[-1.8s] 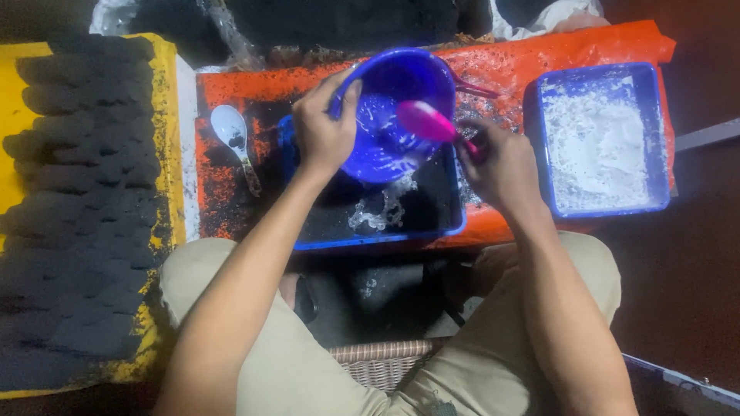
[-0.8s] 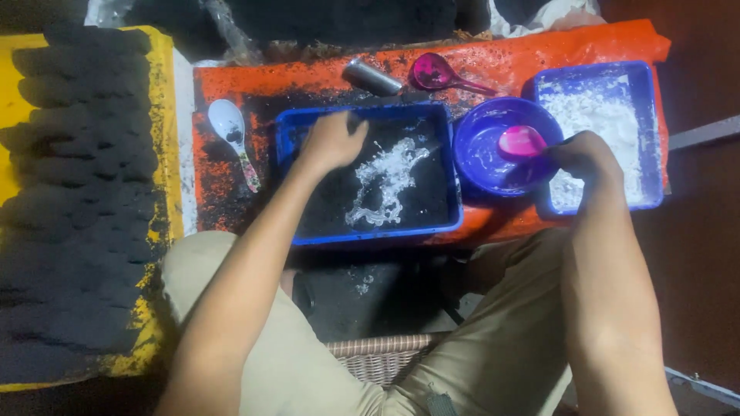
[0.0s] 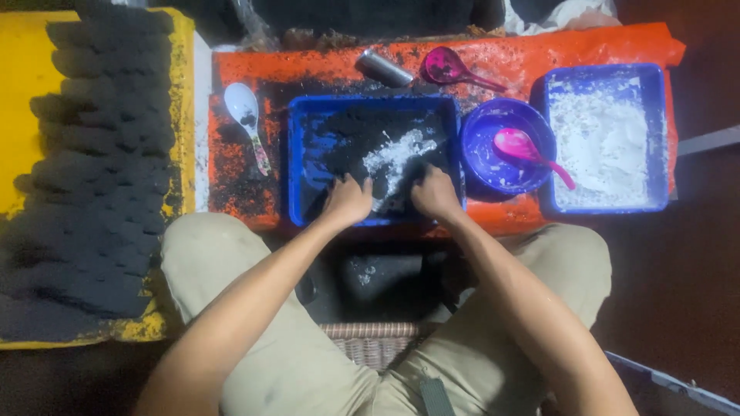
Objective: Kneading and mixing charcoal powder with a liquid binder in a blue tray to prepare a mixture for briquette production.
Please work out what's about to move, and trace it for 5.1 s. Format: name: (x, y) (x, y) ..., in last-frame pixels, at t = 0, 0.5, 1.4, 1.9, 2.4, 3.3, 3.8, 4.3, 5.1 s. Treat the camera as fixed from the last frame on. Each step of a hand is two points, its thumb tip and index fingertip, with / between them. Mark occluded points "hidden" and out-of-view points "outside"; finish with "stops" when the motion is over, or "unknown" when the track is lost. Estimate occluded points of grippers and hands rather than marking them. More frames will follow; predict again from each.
black charcoal mixture: (382, 164) (389, 161) (412, 155) (414, 153) (402, 156) (397, 153) (400, 155) (396, 161) (398, 155)
left hand: (368, 179)/(344, 175) (382, 161)/(365, 156) (402, 134)/(399, 127) (402, 139)/(406, 129) (381, 146)/(384, 138) (392, 199)/(380, 142) (397, 198)/(398, 147) (381, 212)/(394, 171) (377, 177)/(375, 165)
right hand: (413, 180)/(417, 173) (412, 180)/(415, 166) (426, 157)/(439, 142) (423, 124)/(432, 106) (388, 169)/(393, 157) (413, 171)/(398, 141) (415, 187)/(405, 151) (399, 210)/(393, 159) (410, 172)/(404, 148)

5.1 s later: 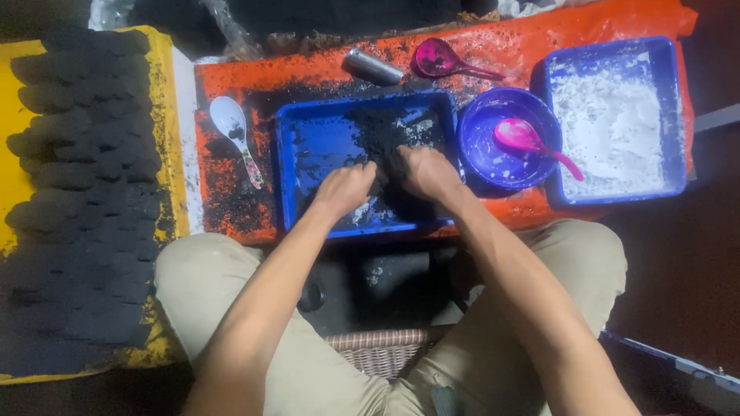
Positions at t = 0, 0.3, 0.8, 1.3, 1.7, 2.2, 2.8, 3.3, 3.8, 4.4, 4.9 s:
black charcoal mixture: (388, 165) (389, 166) (383, 170) (372, 166) (380, 163) (381, 171) (381, 166) (388, 162) (386, 159) (386, 164) (388, 164)
left hand: (370, 187)/(367, 175) (368, 191)/(373, 168) (363, 225)/(371, 173) (371, 199)/(369, 144) (360, 195)/(375, 159) (364, 174)/(371, 162) (347, 159)/(355, 147) (363, 148)/(367, 134) (358, 145)/(371, 126) (369, 128)/(367, 128) (356, 141)/(364, 122)
right hand: (406, 179)/(397, 154) (405, 183)/(399, 144) (403, 171)/(394, 152) (377, 168)/(373, 143) (387, 170)/(401, 125) (399, 197)/(389, 162) (414, 158)/(401, 127) (400, 127)/(402, 124) (401, 124)/(396, 108) (413, 104)/(417, 105) (431, 112)/(424, 102)

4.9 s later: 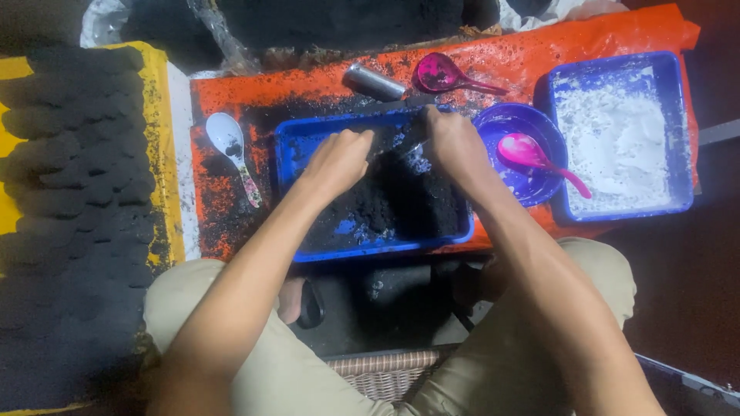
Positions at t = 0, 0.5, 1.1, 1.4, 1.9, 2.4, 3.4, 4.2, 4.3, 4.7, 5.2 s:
black charcoal mixture: (392, 187) (380, 181) (382, 185) (380, 181) (380, 181) (371, 188) (383, 194) (390, 186) (388, 184) (382, 187) (381, 188)
left hand: (359, 164)/(367, 143) (364, 169)/(365, 139) (363, 179)/(358, 179) (369, 189)/(364, 160) (367, 212)/(372, 155) (349, 199)/(368, 171) (347, 168)/(354, 135) (352, 153)/(363, 117) (350, 150)/(359, 115) (374, 126)/(357, 149) (342, 153)/(350, 102)
right hand: (436, 133)/(429, 123) (370, 190)/(396, 132) (411, 240)/(403, 170) (413, 213)/(400, 180) (382, 206)/(390, 141) (389, 199)/(381, 185) (409, 139)/(413, 135) (421, 125)/(424, 118) (419, 127)/(426, 122) (410, 122)/(413, 120) (406, 126)/(409, 119)

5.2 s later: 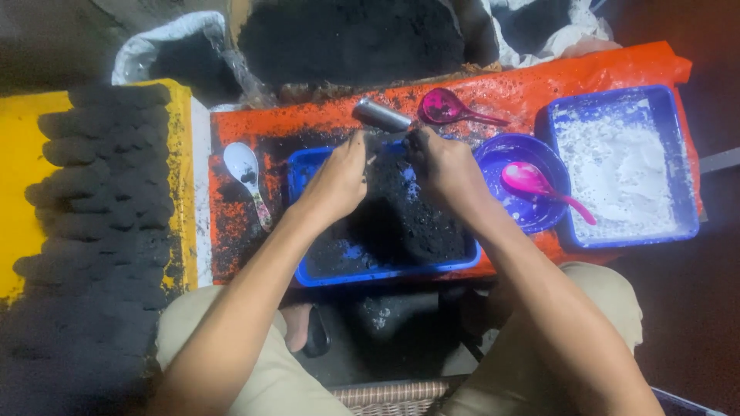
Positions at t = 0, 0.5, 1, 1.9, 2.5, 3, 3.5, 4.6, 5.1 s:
black charcoal mixture: (391, 214) (391, 212) (393, 212) (400, 219) (404, 222) (405, 222) (404, 223) (391, 221) (373, 211)
left hand: (355, 180)/(363, 133) (375, 152)/(364, 176) (359, 171)/(365, 161) (368, 165)/(368, 169) (376, 185)/(382, 156) (389, 169)/(381, 183) (375, 174)/(374, 170) (357, 178)/(344, 196) (339, 211)/(345, 198)
right hand: (415, 156)/(417, 149) (422, 153)/(417, 147) (419, 152)/(423, 158) (436, 157)/(441, 156) (434, 157)/(434, 145) (434, 153)/(435, 153) (433, 149)/(442, 166) (419, 158)/(432, 184) (368, 241)/(360, 209)

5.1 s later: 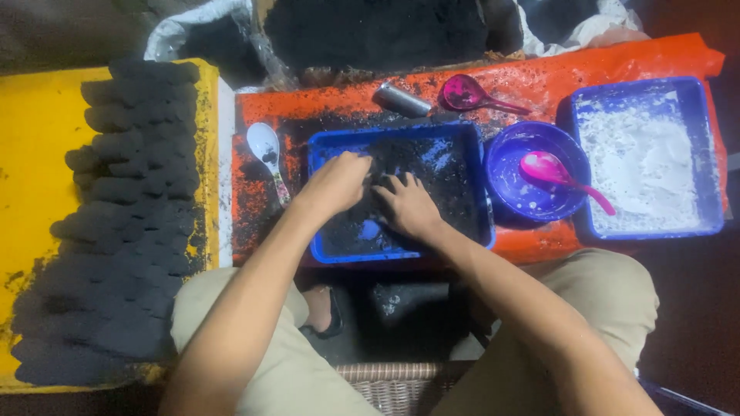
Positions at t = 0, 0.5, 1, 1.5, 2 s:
black charcoal mixture: (391, 191) (404, 195) (412, 196) (413, 190) (416, 200)
left hand: (358, 188)/(364, 177) (380, 189)/(377, 177) (443, 240)/(404, 170) (421, 204)/(417, 197) (385, 191)/(398, 149)
right hand: (384, 222)/(377, 190) (419, 178)/(417, 149) (445, 132)/(448, 125) (443, 142)/(441, 128) (449, 139)/(446, 138)

